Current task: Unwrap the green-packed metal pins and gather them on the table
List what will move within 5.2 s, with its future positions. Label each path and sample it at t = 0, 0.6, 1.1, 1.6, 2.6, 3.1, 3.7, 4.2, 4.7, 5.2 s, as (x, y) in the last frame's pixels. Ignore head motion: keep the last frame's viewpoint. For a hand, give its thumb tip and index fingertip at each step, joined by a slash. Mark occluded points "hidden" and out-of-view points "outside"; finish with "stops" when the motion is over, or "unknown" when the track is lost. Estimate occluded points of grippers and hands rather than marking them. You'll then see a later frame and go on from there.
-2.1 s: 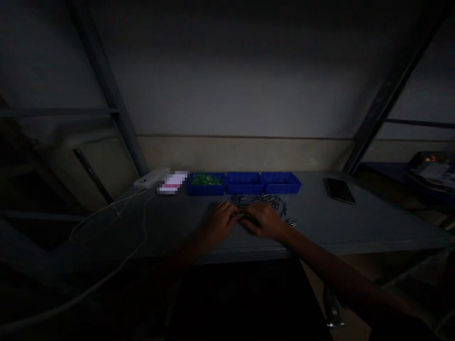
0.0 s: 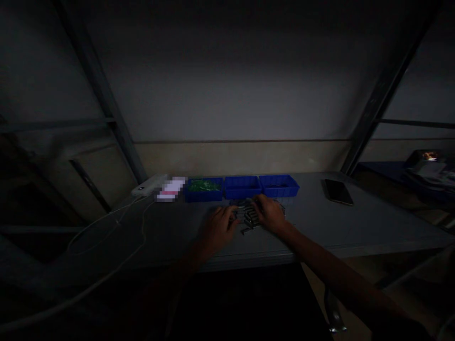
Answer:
metal pin: (252, 202) (257, 187) hidden hidden hidden hidden hidden hidden hidden hidden
metal pin: hidden hidden (236, 218) (233, 215) (234, 213) (236, 212) (237, 211) (236, 211) (237, 209) (246, 195)
left hand: (237, 219)/(239, 210) (240, 227)/(241, 223) (234, 226)/(237, 218) (230, 222)/(234, 220) (231, 214)/(233, 214) (233, 216)/(234, 213) (234, 213)/(236, 212) (233, 212)/(235, 211) (234, 214)/(235, 211) (237, 217)/(239, 212)
right hand: (253, 203)/(254, 201) (258, 187)/(262, 189) (241, 203)/(242, 202) (237, 212)/(238, 212) (236, 216)/(235, 211) (239, 217)/(240, 216) (241, 214)/(238, 209) (240, 214)/(238, 208) (240, 213)/(238, 210) (249, 199)/(248, 197)

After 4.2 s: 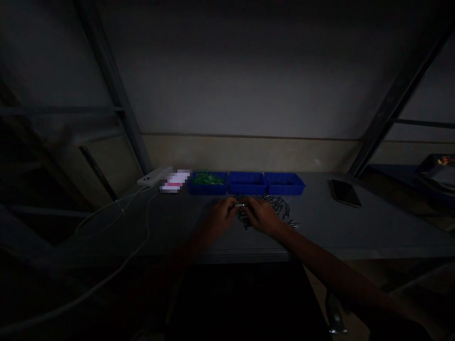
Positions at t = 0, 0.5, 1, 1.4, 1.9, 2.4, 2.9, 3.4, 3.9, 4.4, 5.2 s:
metal pin: (239, 206) (240, 204) (249, 191) (261, 182) hidden hidden hidden hidden hidden hidden hidden
left hand: (236, 207)/(238, 206) (237, 208)/(238, 206) (240, 212)/(242, 207) (243, 222)/(244, 217) (242, 219)/(240, 219) (240, 211)/(239, 213) (239, 211)/(240, 207) stops
right hand: (243, 209)/(241, 203) (243, 208)/(241, 205) (253, 195)/(251, 193) (263, 185)/(264, 184) (262, 183)/(263, 182) (244, 213)/(242, 208) (244, 211)/(243, 210) (244, 212)/(241, 207) (244, 211)/(243, 210) (245, 210)/(243, 210) (244, 210)/(242, 206)

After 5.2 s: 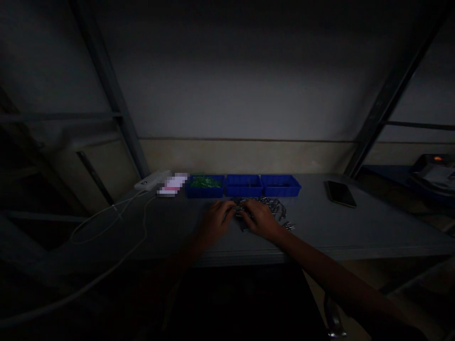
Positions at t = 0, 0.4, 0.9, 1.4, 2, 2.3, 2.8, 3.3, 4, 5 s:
metal pin: (238, 207) (256, 184) hidden hidden hidden hidden hidden hidden hidden hidden
left hand: (234, 210)/(235, 208) (230, 214)/(228, 214) (229, 213)/(229, 213) (234, 211)/(235, 210) (233, 211)/(233, 220) (233, 211)/(233, 221) (232, 214)/(234, 221) (236, 215)/(236, 218) (236, 214)/(239, 214) (234, 212)/(235, 218)
right hand: (240, 213)/(238, 208) (259, 187)/(259, 185) (256, 191)/(256, 188) (239, 215)/(238, 211) (238, 217)/(237, 214) (238, 218)/(237, 217) (238, 217)/(240, 219) (240, 214)/(241, 217) (240, 216)/(243, 223) (240, 215)/(241, 213)

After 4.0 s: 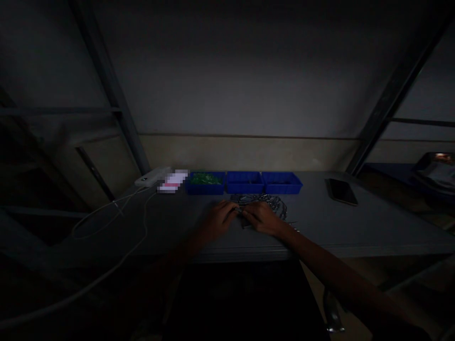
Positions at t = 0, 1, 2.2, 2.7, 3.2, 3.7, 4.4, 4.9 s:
metal pin: (240, 210) (238, 209) (239, 205) (246, 195) (260, 182) hidden hidden hidden
left hand: (237, 211)/(240, 211) (235, 209)/(235, 215) (234, 208)/(236, 207) (229, 205)/(231, 199) (229, 210)/(227, 208) (235, 208)/(236, 212) (236, 209)/(238, 211) (238, 212)/(239, 214)
right hand: (241, 213)/(244, 220) (241, 212)/(242, 211) (240, 210)/(240, 207) (248, 197)/(247, 194) (259, 184)/(260, 181) (242, 215)/(240, 208) (241, 215)/(241, 210) (240, 217)/(243, 218)

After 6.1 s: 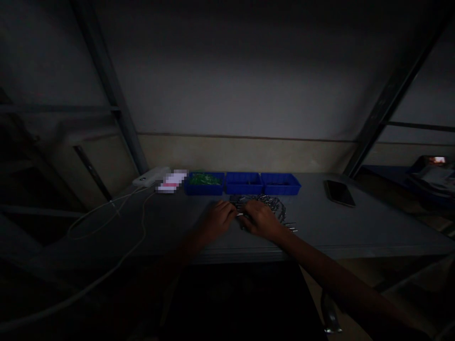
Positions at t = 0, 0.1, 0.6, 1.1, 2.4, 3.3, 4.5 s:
metal pin: (240, 213) (239, 212) (239, 211) (239, 212) (239, 210) (257, 184) hidden
metal pin: hidden hidden hidden hidden hidden (246, 225) (245, 212)
left hand: (237, 212)/(236, 217) (237, 213)/(237, 214) (237, 211)/(236, 215) (237, 213)/(237, 215) (236, 212)/(238, 210) (242, 226)/(242, 227) (241, 212)/(245, 211)
right hand: (241, 217)/(241, 215) (241, 215)/(241, 213) (240, 217)/(241, 214) (241, 217)/(243, 217) (242, 214)/(241, 212) (256, 183)/(258, 185) (246, 216)/(245, 212)

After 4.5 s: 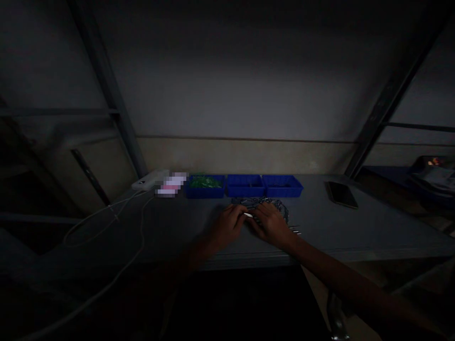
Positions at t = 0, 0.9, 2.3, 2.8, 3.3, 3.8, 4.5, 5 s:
metal pin: (248, 215) (249, 214) (248, 212) (259, 186) hidden hidden hidden hidden
left hand: (244, 215)/(248, 214) (245, 215)/(246, 216) (245, 216)/(245, 218) (240, 220)/(240, 219) (244, 215)/(244, 218) (244, 214)/(242, 221) (243, 215)/(244, 221) (245, 217)/(244, 214)
right hand: (249, 219)/(248, 215) (252, 219)/(251, 217) (252, 213)/(252, 211) (258, 185)/(260, 185) (251, 221)/(250, 215) (253, 221)/(252, 218) (253, 221)/(252, 219) (253, 217)/(254, 218)

